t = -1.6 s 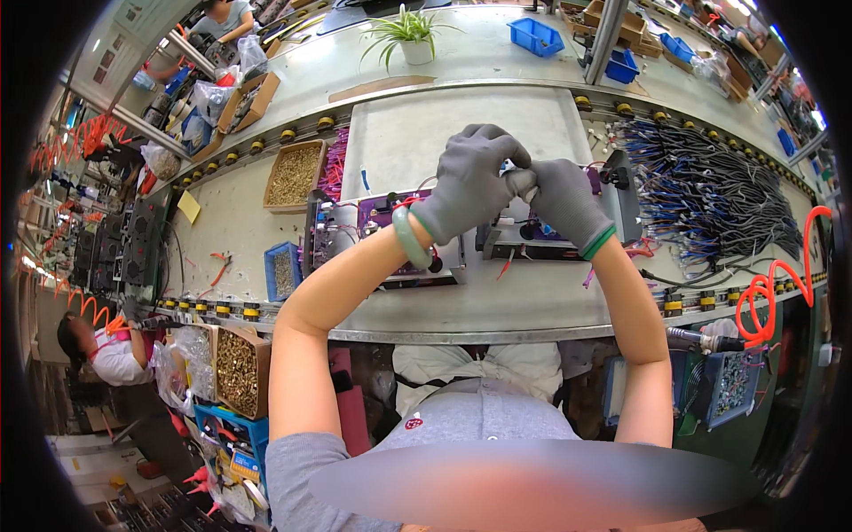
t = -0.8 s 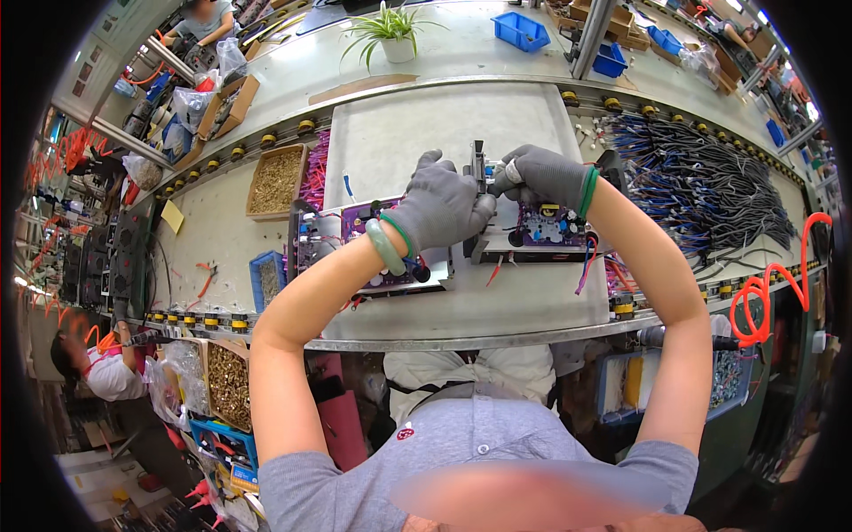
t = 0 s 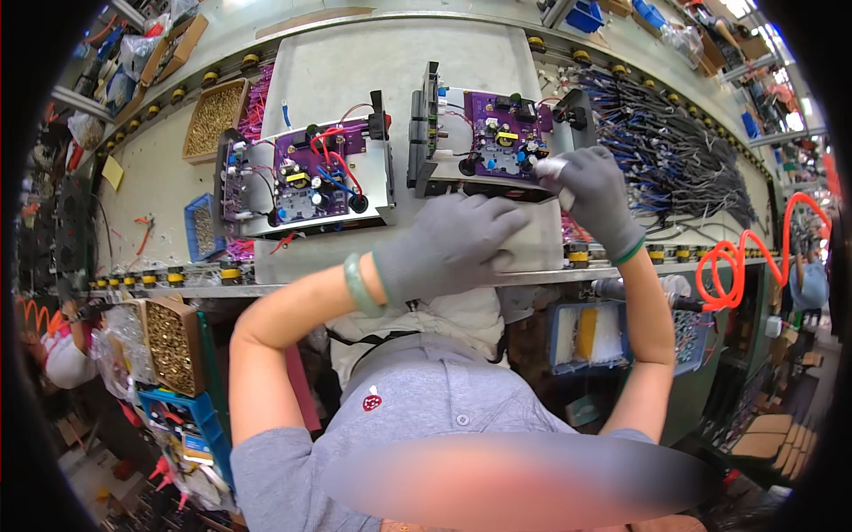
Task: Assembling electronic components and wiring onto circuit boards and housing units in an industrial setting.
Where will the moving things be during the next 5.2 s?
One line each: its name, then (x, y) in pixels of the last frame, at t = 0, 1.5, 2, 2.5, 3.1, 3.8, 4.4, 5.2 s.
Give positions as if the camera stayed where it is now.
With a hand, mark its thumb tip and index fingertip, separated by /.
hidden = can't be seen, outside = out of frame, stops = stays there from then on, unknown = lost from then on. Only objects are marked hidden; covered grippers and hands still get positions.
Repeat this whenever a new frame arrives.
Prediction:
left hand: (510, 246)/(527, 211) (560, 139)/(551, 124) (546, 134)/(533, 129) (470, 90)/(457, 78) (475, 95)/(459, 86) (588, 145)/(579, 129) (554, 131)/(540, 140) (449, 77)/(427, 85)
right hand: (558, 178)/(543, 163) (559, 138)/(559, 138) (557, 131)/(561, 135) (551, 137)/(552, 140) (557, 145)/(546, 142) (575, 133)/(580, 128) (557, 127)/(563, 126) (553, 125)/(564, 130)

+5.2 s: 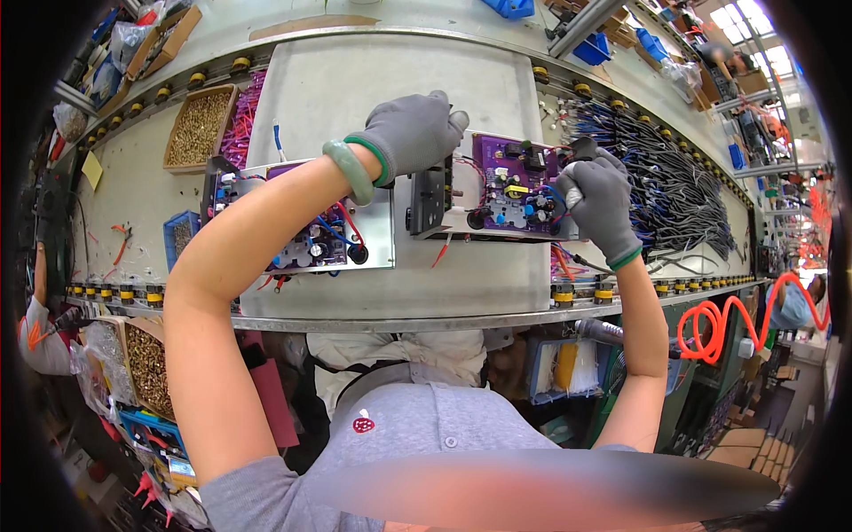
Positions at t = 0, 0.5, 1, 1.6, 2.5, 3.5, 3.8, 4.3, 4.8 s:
red jumper wire: hidden hidden hidden hidden hidden (594, 158) (533, 84) (536, 133) (539, 154)
purple jumper wire: hidden hidden hidden hidden hidden (596, 162) (571, 182) (567, 192) (564, 187)
left hand: (459, 115)/(432, 119) (463, 118)/(434, 122) (462, 119)/(434, 122) (217, 111)/(222, 104) (212, 212)/(211, 210) (550, 161)/(540, 154) (527, 117)/(517, 116) (525, 160)/(525, 156) (520, 174)/(522, 169)
right hand: (558, 175)/(568, 181) (560, 178)/(568, 182) (551, 177)/(560, 179) (561, 161)/(563, 159) (561, 157)/(561, 147) (568, 167)/(563, 159) (560, 182)/(561, 173) (554, 188)/(556, 179) (552, 185)/(554, 177)

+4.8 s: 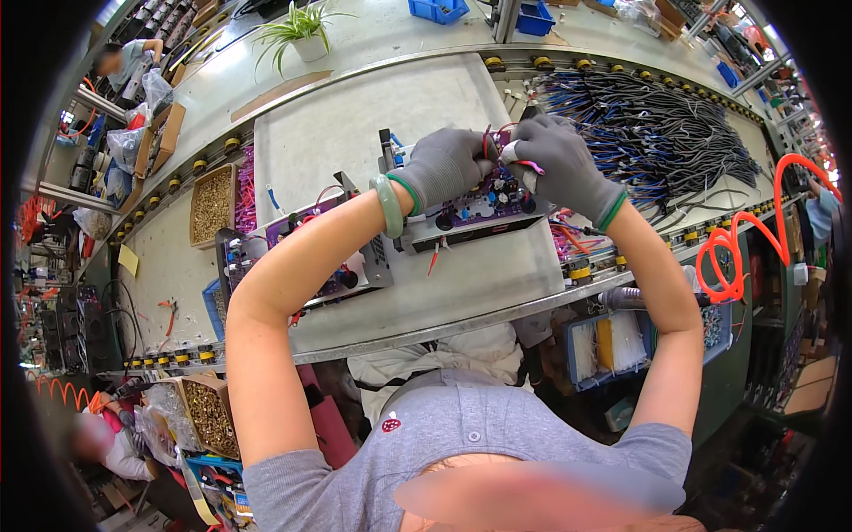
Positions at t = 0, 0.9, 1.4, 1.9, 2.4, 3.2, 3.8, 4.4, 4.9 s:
red jumper wire: (486, 141) (522, 175) stops
purple jumper wire: (527, 164) (500, 139) (481, 118) (489, 124) (492, 132) (511, 126) (531, 122) (542, 127) (533, 133)
left hand: (484, 166)/(487, 161) (493, 169)/(481, 167) (491, 153)/(480, 152) (491, 158)/(484, 153) (486, 161)/(485, 156) (520, 150)/(512, 145) (517, 141)/(510, 140) (521, 148)/(517, 146) (531, 149)/(519, 148)
right hand: (516, 166)/(511, 157) (527, 170)/(510, 160) (515, 147)/(522, 145) (510, 149)/(518, 144) (496, 145)/(508, 136) (528, 129)/(525, 118) (545, 144)/(544, 119) (546, 146)/(540, 128) (540, 143)/(539, 127)

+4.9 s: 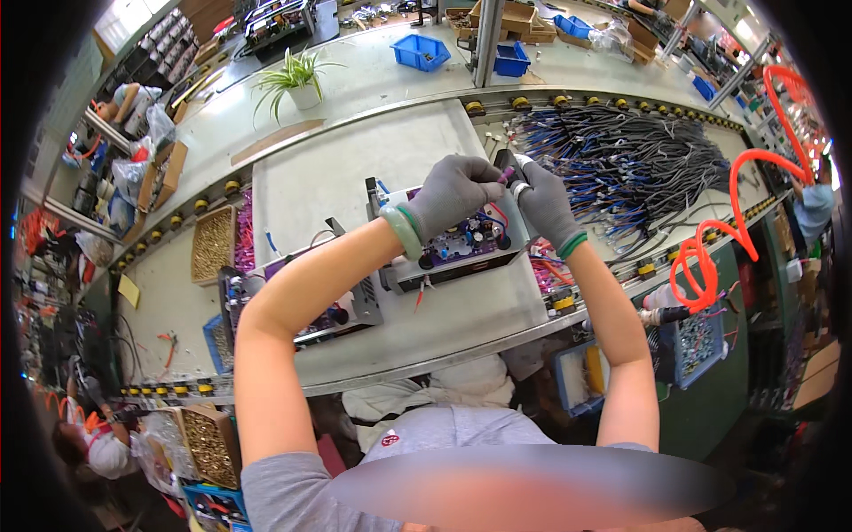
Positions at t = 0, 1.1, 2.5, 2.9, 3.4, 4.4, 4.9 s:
left hand: (504, 189)/(495, 189) (481, 186)/(477, 184) (486, 185)/(488, 176) (490, 125)/(480, 121) (504, 136)/(494, 126) (538, 31)/(523, 2) (618, 135)/(646, 114)
right hand: (516, 182)/(514, 167) (512, 183)/(509, 167) (519, 182)/(512, 162) (423, 103)/(426, 75) (310, 159)/(304, 150) (404, 117)/(407, 116) (311, 208)/(314, 204)

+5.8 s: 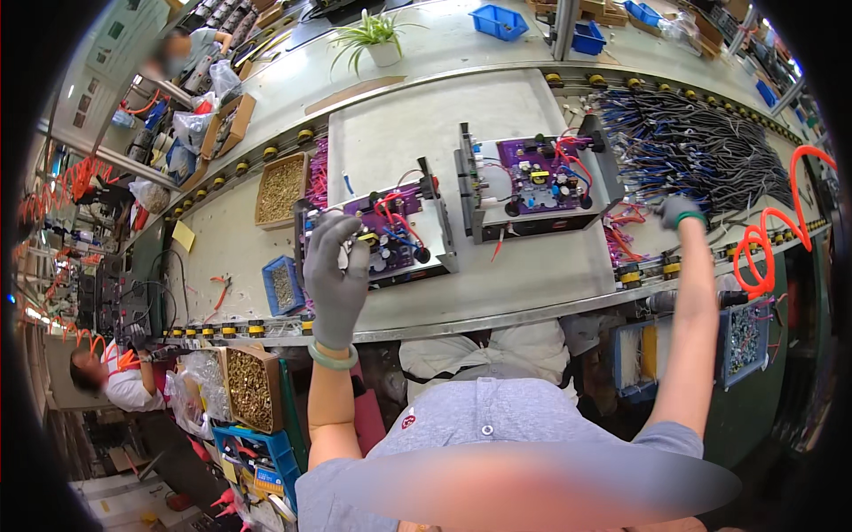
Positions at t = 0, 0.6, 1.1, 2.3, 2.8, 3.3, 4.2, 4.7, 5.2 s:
black power cord with blue lead: hidden (436, 217) (469, 217) (469, 218) (475, 219) (475, 218) (478, 230) (481, 220) (519, 247)
left hand: (358, 241)/(355, 223) (331, 255)/(310, 235) (439, 233)/(441, 217) (366, 206)/(374, 206) (401, 178)/(406, 176) (410, 206)/(409, 203) (418, 206)/(414, 205) (418, 192)/(409, 192) (407, 203)/(403, 199)
right hand: (666, 228)/(665, 214) (468, 228)/(456, 208) (470, 223)/(459, 209) (442, 194)/(419, 169) (412, 168)/(383, 151) (434, 187)/(427, 165) (437, 186)/(439, 169) (425, 188)/(424, 175) (443, 185)/(437, 155)

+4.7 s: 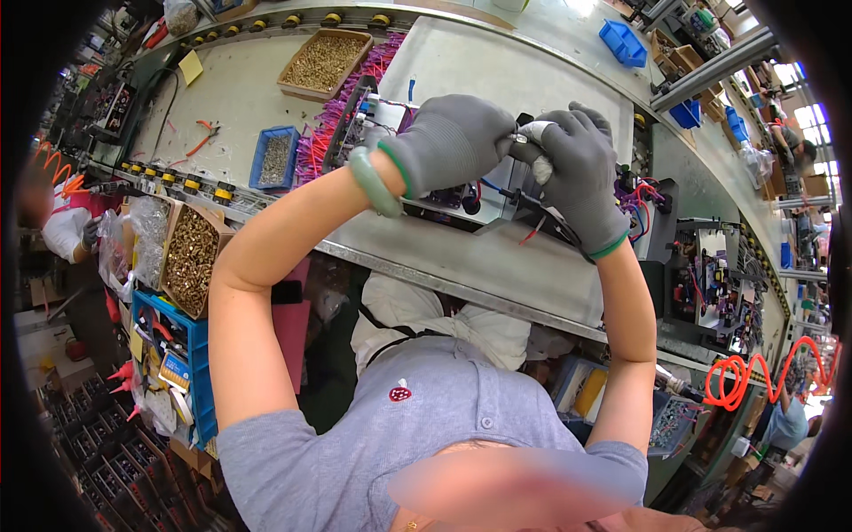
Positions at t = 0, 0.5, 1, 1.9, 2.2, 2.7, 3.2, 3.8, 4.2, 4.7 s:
black power cord with blue lead: (527, 201) (540, 243) stops
thin lead with white connectors: hidden hidden hidden (633, 224) (620, 203) (601, 178) (666, 213) (607, 143) (580, 134) (579, 132)
left hand: (506, 143)/(493, 137) (479, 145)/(478, 138) (493, 151)/(498, 130) (482, 174)/(511, 124) (480, 177)/(509, 123) (490, 180)/(520, 132) (545, 167)/(571, 123) (587, 153)/(572, 142) (557, 148)/(555, 145) (554, 154)/(549, 149)
right hand: (522, 145)/(528, 134) (529, 152)/(540, 122) (539, 162)/(557, 122) (642, 226)/(633, 217) (607, 196)/(611, 184) (596, 195)/(599, 194) (710, 239)/(690, 225) (635, 162)/(648, 137) (618, 169)/(619, 156) (618, 170)/(620, 157)

